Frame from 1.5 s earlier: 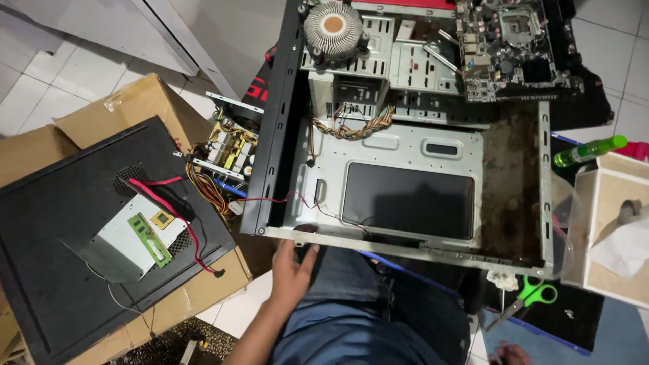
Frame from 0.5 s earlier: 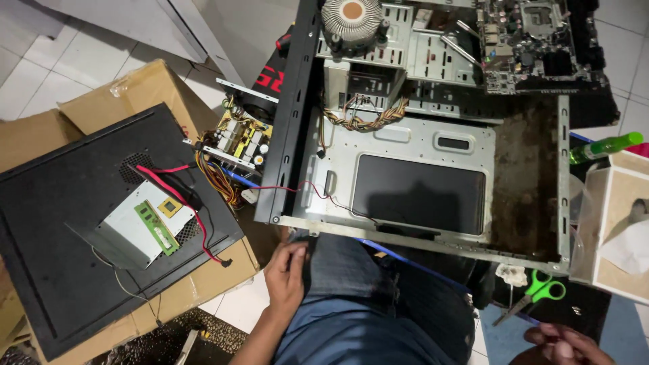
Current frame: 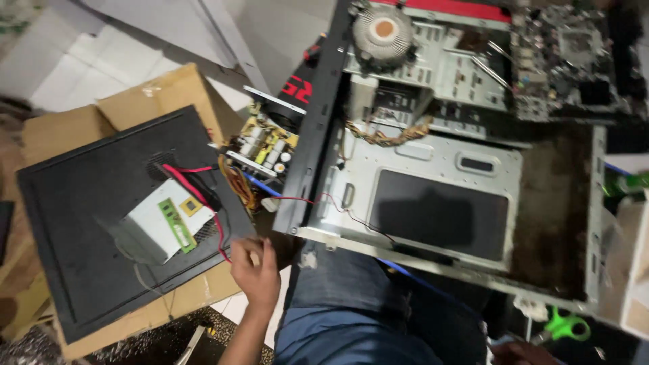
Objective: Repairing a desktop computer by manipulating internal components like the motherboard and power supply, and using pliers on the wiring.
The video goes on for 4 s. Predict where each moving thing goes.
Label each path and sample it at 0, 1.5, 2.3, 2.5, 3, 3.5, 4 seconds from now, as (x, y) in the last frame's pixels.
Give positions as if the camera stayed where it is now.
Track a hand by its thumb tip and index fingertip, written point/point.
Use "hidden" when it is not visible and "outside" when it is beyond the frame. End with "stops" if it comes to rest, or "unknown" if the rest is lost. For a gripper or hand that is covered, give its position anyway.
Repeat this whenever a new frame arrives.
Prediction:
left hand: (263, 241)/(260, 256) (362, 219)/(373, 217) (360, 221)/(369, 216) (359, 220)/(368, 219) (374, 212)/(378, 210) (417, 257)/(416, 221) (417, 267)/(412, 238)
right hand: (522, 359)/(517, 334) (483, 252)/(489, 239) (490, 255)/(490, 243) (490, 256)/(490, 245) (490, 260)/(492, 248) outside/(593, 360) (564, 357)/(566, 344)

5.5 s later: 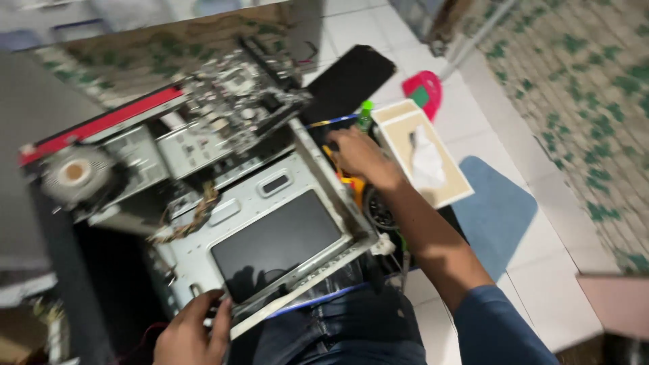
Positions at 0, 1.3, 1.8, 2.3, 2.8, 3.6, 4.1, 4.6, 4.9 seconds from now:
yellow and black pliers: (332, 154) (434, 114) (200, 203) (222, 198) (232, 197) (230, 199) (233, 201) (230, 202) (224, 202)
left hand: (228, 304)/(223, 295) (195, 290)/(199, 278) (204, 192)/(205, 182) (227, 199)/(225, 195) (237, 199)/(234, 194) (232, 197)/(231, 196) (236, 202)/(236, 199) (235, 199)/(226, 181) (222, 203)/(215, 176)
right hand: (336, 154)/(330, 144) (487, 96)/(477, 100) (217, 199)/(221, 185) (236, 196)/(235, 188) (239, 200)/(239, 188) (243, 199)/(240, 190) (240, 210)/(222, 177) (235, 219)/(206, 179) (237, 220)/(223, 179)

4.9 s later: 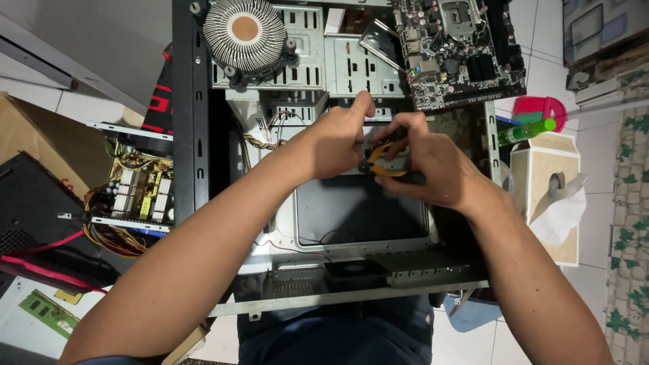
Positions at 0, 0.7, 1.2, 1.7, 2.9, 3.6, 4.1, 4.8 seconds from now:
yellow and black pliers: (386, 161) (383, 148) (383, 147) (386, 148) (305, 149) (301, 152) stops
left hand: (359, 150)/(369, 118) (354, 178)/(368, 149) (364, 167)/(389, 140) (374, 156)/(391, 142) (292, 174)/(284, 152) (282, 171)/(287, 142) (275, 166)/(285, 142) (266, 162)/(286, 144)
right hand: (378, 183)/(390, 131) (363, 171)/(402, 126) (367, 161)/(398, 129) (388, 157)/(401, 134) (312, 143)/(317, 130) (306, 148)/(312, 136) (305, 147)/(311, 135) (300, 151)/(311, 140)

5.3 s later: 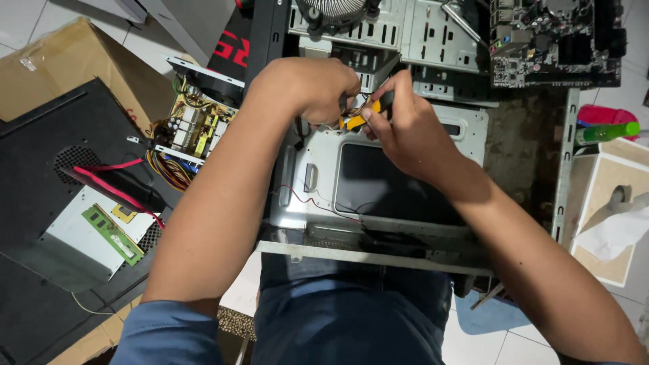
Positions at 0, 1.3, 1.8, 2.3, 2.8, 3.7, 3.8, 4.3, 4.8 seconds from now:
yellow and black pliers: (360, 115) outside outside (608, 189) (603, 191) (581, 182) (590, 183) (584, 190) (584, 190)
left hand: (327, 118)/(339, 112) (353, 127)/(353, 128) outside outside outside (439, 271)/(430, 264) (433, 271)/(429, 262) (441, 281)/(435, 264) (390, 213)/(400, 198)
right hand: (366, 109)/(379, 100) outside outside (636, 198)/(631, 203) (594, 208)/(609, 218) (570, 220)/(575, 204) (581, 223)/(584, 208) (529, 234)/(531, 239) (582, 241)/(587, 238)

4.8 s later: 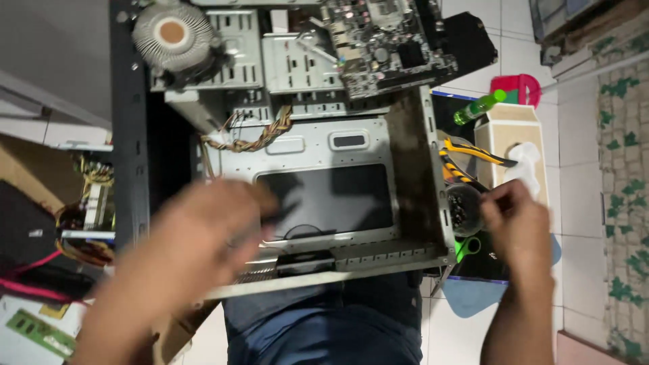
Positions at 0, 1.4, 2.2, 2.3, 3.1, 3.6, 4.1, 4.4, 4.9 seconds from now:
left hand: (269, 237)/(277, 220) (291, 157)/(293, 163) (281, 152)/(287, 151) stops
right hand: (487, 205)/(490, 201) (346, 148)/(346, 155) (358, 144)/(361, 148) (359, 143)/(361, 148) (354, 149)/(355, 153) (357, 148)/(356, 154) (357, 146)/(358, 151) (357, 147)/(358, 152) (355, 152)/(356, 158)

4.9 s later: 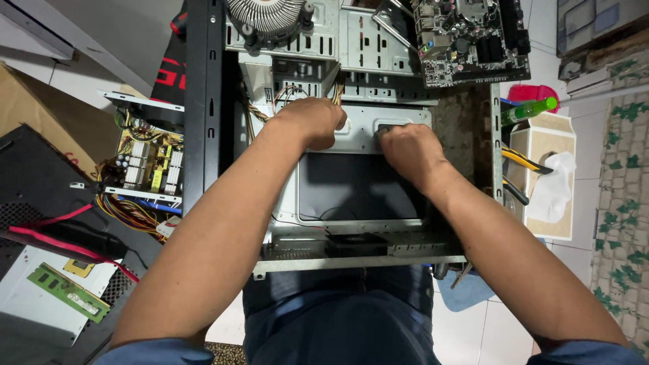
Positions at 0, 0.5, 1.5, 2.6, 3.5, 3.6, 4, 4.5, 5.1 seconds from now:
left hand: (324, 133)/(333, 134) (325, 136)/(332, 134) (338, 133)/(342, 141) (338, 127)/(340, 135) (335, 131)/(338, 136) (337, 134)/(340, 136) (368, 133)/(368, 132) (373, 126)/(377, 122) (352, 124)/(357, 120)
right hand: (395, 143)/(394, 149) (391, 145)/(389, 147) (388, 146)/(389, 140) (387, 142)/(396, 142) (401, 135)/(396, 139) (404, 133)/(395, 138) (370, 135)/(373, 140) (378, 131)/(380, 130) (395, 137)/(402, 136)

